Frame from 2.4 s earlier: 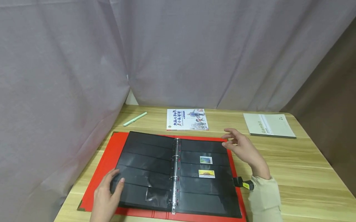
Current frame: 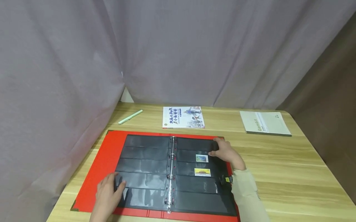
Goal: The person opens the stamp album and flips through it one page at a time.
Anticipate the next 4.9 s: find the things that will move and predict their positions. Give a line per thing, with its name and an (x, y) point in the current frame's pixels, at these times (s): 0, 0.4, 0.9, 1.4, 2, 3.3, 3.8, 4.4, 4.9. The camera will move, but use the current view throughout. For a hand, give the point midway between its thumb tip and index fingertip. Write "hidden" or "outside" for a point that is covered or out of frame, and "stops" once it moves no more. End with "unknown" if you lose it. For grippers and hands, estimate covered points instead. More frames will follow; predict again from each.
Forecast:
left hand: (129, 176) (138, 172) (148, 166) (158, 162) (162, 165) stops

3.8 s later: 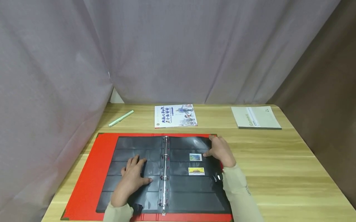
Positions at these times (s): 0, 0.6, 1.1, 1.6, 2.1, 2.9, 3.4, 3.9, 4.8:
right hand: (212, 147) (213, 146) (212, 145) (212, 142) (214, 142) (217, 148) (223, 154) (224, 158) (225, 155)

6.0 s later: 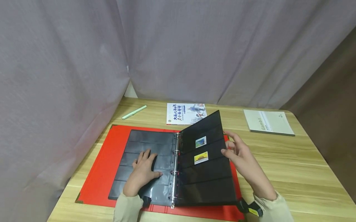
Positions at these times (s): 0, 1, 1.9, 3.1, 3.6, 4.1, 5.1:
black album page with two stamps: (202, 161) (196, 157) (188, 156) (179, 155) (170, 153) (163, 156) (154, 158)
left hand: (166, 162) (166, 162) (166, 163) (181, 165) (170, 168) (154, 170) (142, 170)
right hand: (227, 139) (216, 131) (203, 132) (189, 144) (179, 153) (187, 156) (210, 147)

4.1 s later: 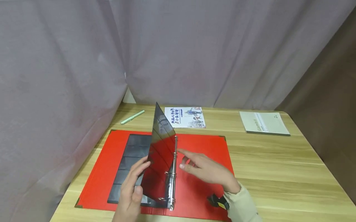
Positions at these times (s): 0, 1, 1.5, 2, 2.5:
black album page with two stamps: (159, 157) (151, 159) (147, 163) (144, 166) (143, 169)
left hand: (151, 171) (140, 172) (129, 173) (125, 174) (124, 177)
right hand: (184, 158) (207, 148) (209, 150) (211, 153) (211, 156)

